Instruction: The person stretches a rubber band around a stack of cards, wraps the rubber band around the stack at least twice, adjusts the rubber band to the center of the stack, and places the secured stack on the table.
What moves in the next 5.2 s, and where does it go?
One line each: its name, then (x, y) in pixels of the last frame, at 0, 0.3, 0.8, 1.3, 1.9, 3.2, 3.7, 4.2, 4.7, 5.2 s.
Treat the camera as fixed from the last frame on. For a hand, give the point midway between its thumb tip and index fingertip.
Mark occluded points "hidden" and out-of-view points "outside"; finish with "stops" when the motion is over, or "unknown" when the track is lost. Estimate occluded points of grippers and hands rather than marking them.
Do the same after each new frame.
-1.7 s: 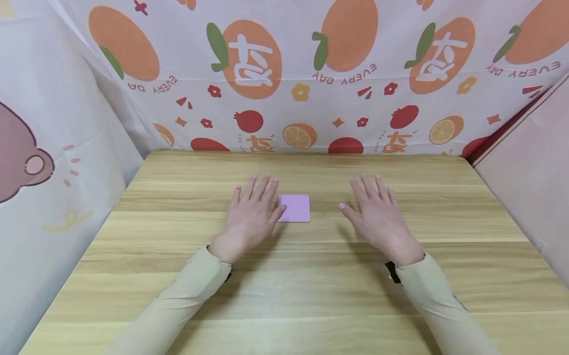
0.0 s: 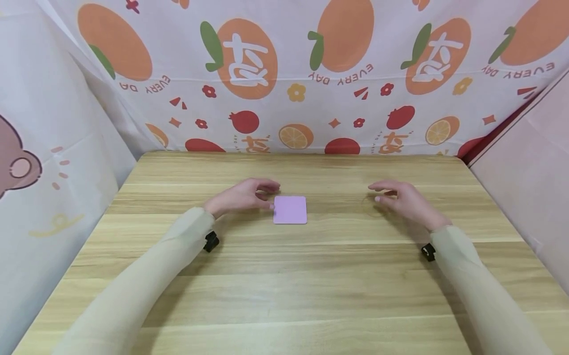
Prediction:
thin tan rubber band: (373, 203) (373, 203) (375, 206) (374, 206) (373, 207) (373, 206) (373, 206) (375, 206) (368, 199) (356, 197)
left hand: (261, 198) (264, 202) (271, 210) (272, 212) (270, 212) (275, 208) (272, 203) (270, 202) (268, 197) (268, 191)
right hand: (359, 195) (358, 195) (357, 197) (356, 197) (357, 198) (357, 198) (358, 196) (357, 194) (354, 187) (342, 183)

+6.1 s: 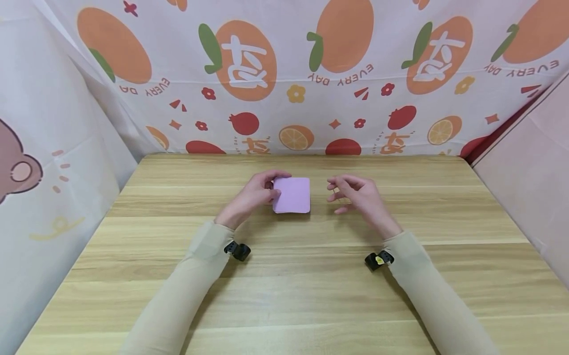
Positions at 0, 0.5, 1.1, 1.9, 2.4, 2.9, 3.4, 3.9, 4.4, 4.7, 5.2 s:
stack of pink square cards: (292, 195) (295, 193) (301, 195) (309, 195) (309, 197) (306, 190) (300, 180) (294, 174) (287, 177) stops
thin tan rubber band: (333, 192) (324, 191) (319, 188) (322, 187) (322, 189) (319, 187) (312, 183) (304, 181) (293, 185) (295, 182) (304, 193)
left hand: (269, 185) (273, 183) (279, 185) (284, 197) (285, 197) (281, 192) (273, 183) (269, 176) stops
right hand: (317, 181) (308, 181) (302, 183) (306, 185) (306, 187) (300, 194) (295, 207) (288, 219) (274, 217) (276, 206) (296, 185)

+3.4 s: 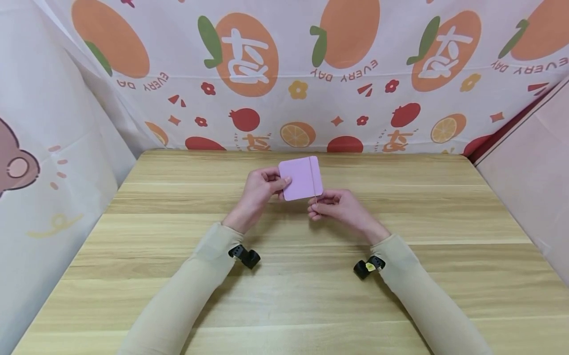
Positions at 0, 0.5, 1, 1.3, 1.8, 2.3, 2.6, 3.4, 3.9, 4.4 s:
stack of pink square cards: (301, 178) (295, 172) (289, 175) (290, 175) (292, 176) (291, 178) (290, 176) (308, 191) (313, 198) (304, 181)
thin tan rubber band: (314, 181) (306, 179) (295, 184) (297, 181) (305, 192) (305, 182) (303, 180) (324, 199) (324, 207) (316, 184)
left hand: (274, 181) (270, 174) (264, 177) (266, 178) (268, 178) (269, 179) (266, 177) (280, 192) (287, 199) (279, 180)
right hand: (296, 206) (289, 218) (275, 217) (277, 205) (298, 184) (297, 189) (298, 192) (307, 186) stops

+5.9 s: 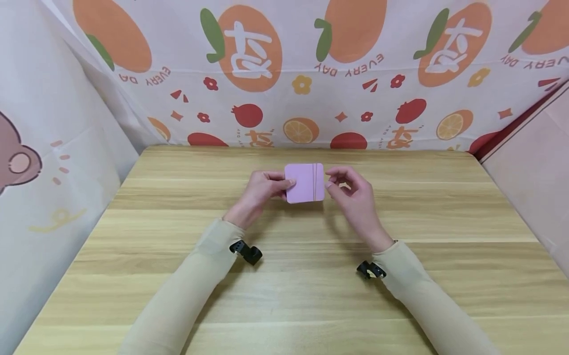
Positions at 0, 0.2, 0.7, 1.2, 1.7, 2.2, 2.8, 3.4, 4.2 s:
stack of pink square cards: (304, 183) (307, 186) (313, 193) (318, 196) (319, 198) (320, 201) (319, 202) (310, 188) (306, 185)
thin tan rubber band: (315, 182) (318, 185) (324, 193) (328, 196) (329, 199) (330, 202) (328, 203) (319, 188) (315, 184)
left hand: (280, 181) (283, 185) (289, 190) (293, 187) (295, 185) (296, 189) (293, 194) (282, 181) (279, 178)
right hand: (313, 177) (318, 173) (318, 176) (319, 177) (317, 179) (314, 182) (313, 182) (308, 190) (300, 204)

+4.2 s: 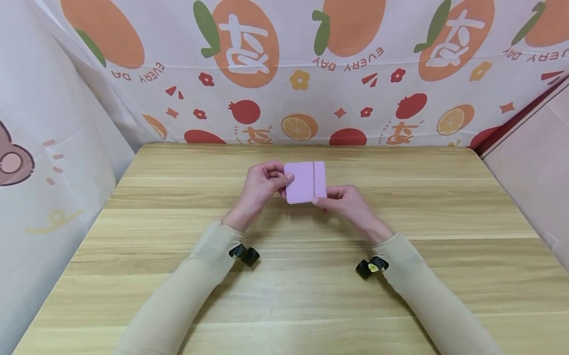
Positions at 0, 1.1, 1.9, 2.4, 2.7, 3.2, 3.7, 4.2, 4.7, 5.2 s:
stack of pink square cards: (305, 182) (309, 185) (315, 199) (317, 205) (317, 201) (309, 189) (304, 183) (308, 185) (307, 186) (312, 196)
thin tan rubber band: (314, 181) (317, 183) (322, 200) (322, 206) (323, 202) (314, 189) (309, 183) (312, 185) (311, 185) (317, 196)
left hand: (277, 176) (279, 180) (288, 191) (292, 196) (291, 193) (280, 180) (275, 176) (278, 178) (279, 180) (286, 189)
right hand: (299, 202) (300, 194) (313, 180) (307, 186) (309, 181) (301, 191) (295, 202) (294, 208) (295, 202) (309, 180)

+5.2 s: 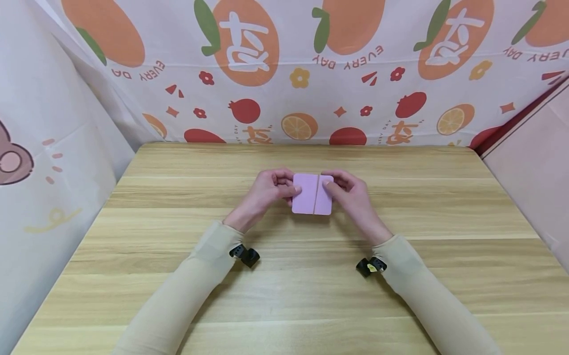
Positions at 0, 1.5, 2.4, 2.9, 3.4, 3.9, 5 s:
left hand: (286, 187) (285, 187) (280, 184) (282, 179) (285, 192) (287, 196) (288, 203)
right hand: (308, 178) (311, 175) (301, 193) (305, 192) (305, 193) (306, 196) (305, 202)

